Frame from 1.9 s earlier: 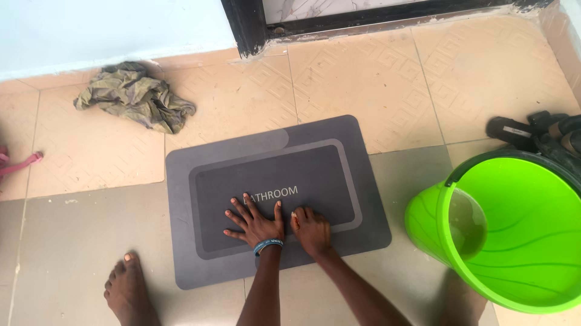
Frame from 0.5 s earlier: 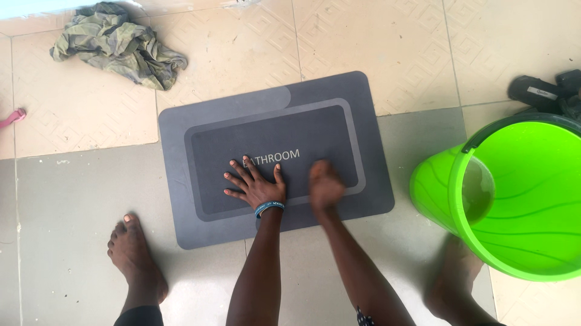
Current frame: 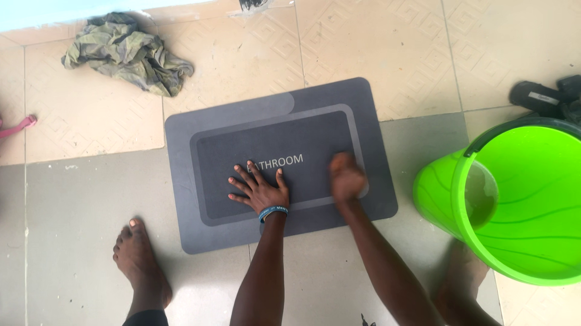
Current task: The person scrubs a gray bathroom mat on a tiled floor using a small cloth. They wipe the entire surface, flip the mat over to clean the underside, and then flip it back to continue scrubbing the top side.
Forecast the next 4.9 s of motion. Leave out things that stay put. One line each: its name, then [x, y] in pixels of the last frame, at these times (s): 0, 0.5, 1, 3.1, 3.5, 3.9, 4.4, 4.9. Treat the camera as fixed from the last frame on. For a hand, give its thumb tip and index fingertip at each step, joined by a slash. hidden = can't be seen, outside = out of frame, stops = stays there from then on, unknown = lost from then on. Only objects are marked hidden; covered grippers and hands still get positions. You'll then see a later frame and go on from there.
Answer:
small red and yellow cloth: [339, 162] [327, 164] [316, 161] [294, 160] [339, 116] [331, 118] [290, 139] [248, 150]
left hand: [279, 171]/[248, 164] [278, 172]/[249, 164] [277, 172]/[248, 164] [272, 173]/[249, 165] [267, 173]/[247, 164] [265, 176]/[248, 165] [270, 175]/[250, 164] [277, 175]/[254, 164]
right hand: [336, 163]/[341, 166] [326, 162]/[334, 163] [313, 159]/[317, 162] [302, 158]/[300, 158] [336, 122]/[339, 124] [324, 116]/[327, 119] [290, 135]/[293, 133] [257, 148]/[259, 142]

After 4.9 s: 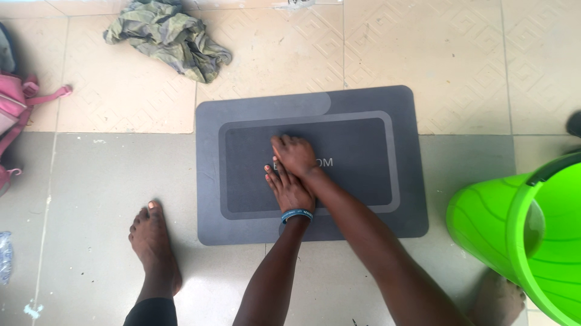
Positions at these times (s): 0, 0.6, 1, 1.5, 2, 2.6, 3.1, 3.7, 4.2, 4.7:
small red and yellow cloth: [277, 141] [259, 127] [277, 127] [328, 151] [312, 140] [327, 183] [286, 136] [247, 137] [278, 147] [327, 181]
left hand: [305, 172]/[283, 157] [310, 175]/[288, 159] [304, 169]/[283, 155] [302, 168]/[282, 155] [302, 169]/[283, 155] [321, 176]/[307, 169] [288, 141]/[281, 130] [247, 146]/[240, 133] [274, 154]/[271, 141] [326, 193]/[321, 176]
right hand: [286, 141]/[290, 135] [266, 132]/[267, 126] [333, 113]/[335, 104] [333, 153]/[332, 143] [314, 145]/[312, 136] [358, 180]/[368, 176] [358, 183]/[368, 179] [333, 200]/[337, 170] [332, 200]/[336, 172] [332, 201]/[343, 166]

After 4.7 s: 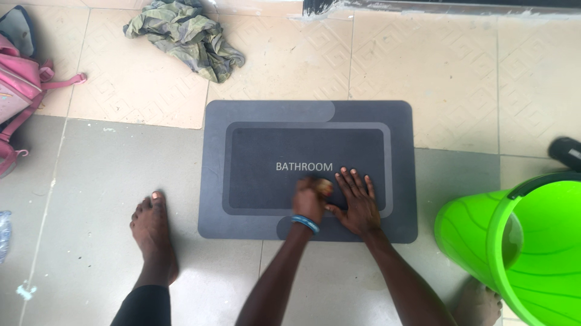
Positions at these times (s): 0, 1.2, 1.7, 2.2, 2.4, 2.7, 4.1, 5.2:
small red and yellow cloth: [322, 187] [349, 243] [352, 238] [356, 232] [340, 221] [344, 229] [329, 240] [287, 137]
left hand: [320, 199]/[317, 181] [342, 247]/[349, 235] [343, 238]/[352, 228] [351, 237]/[358, 225] [335, 227]/[334, 214] [340, 235]/[340, 220] [324, 244]/[323, 230] [285, 146]/[280, 135]
right hand: [326, 207]/[339, 173] [350, 187]/[357, 163] [349, 187]/[359, 164] [348, 188]/[361, 164] [348, 187]/[363, 163] [341, 188]/[359, 161] [364, 176]/[386, 164] [362, 179]/[385, 167]

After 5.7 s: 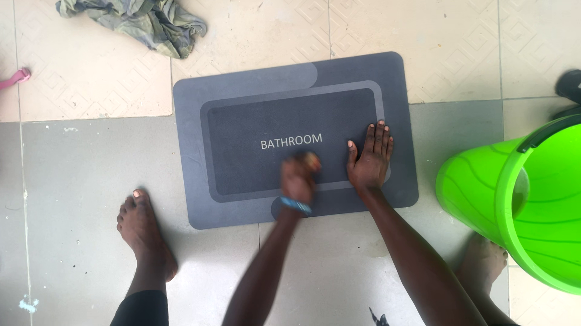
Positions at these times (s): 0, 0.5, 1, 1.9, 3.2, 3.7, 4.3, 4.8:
small red and yellow cloth: [310, 162] [350, 197] [326, 177] [332, 199] [313, 155] [337, 197] [355, 238] [327, 188]
left hand: [307, 173]/[303, 164] [339, 200]/[340, 191] [324, 190]/[324, 178] [332, 192]/[340, 194] [315, 169]/[313, 159] [333, 201]/[335, 195] [348, 233]/[352, 226] [320, 194]/[323, 186]

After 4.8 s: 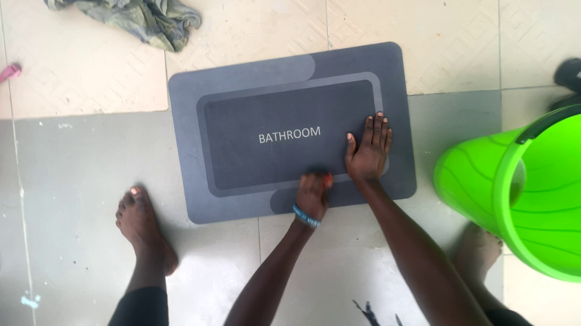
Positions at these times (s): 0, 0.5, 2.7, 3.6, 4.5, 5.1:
small red and yellow cloth: [325, 181] [319, 180] [255, 160] [225, 160] [307, 196] [368, 205]
left hand: [318, 187]/[321, 179] [319, 182]/[308, 168] [258, 167]/[254, 167] [228, 166]/[221, 162] [301, 202]/[294, 195] [357, 207]/[357, 199]

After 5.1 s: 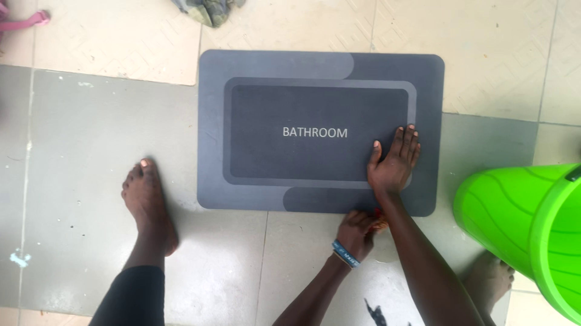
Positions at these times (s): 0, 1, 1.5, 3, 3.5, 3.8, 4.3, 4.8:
small red and yellow cloth: [379, 222] [366, 193] [362, 176] [405, 121] [379, 167] [397, 92] [360, 159] [379, 172]
left hand: [366, 222]/[368, 214] [337, 174]/[317, 159] [333, 154]/[294, 148] [346, 153]/[295, 147] stops
right hand: [379, 142]/[404, 129] [358, 202]/[372, 186] [365, 185]/[364, 175] [412, 129]/[409, 122] [389, 173]/[387, 168] [405, 104]/[402, 94] [371, 173]/[366, 159] [385, 179]/[381, 169]

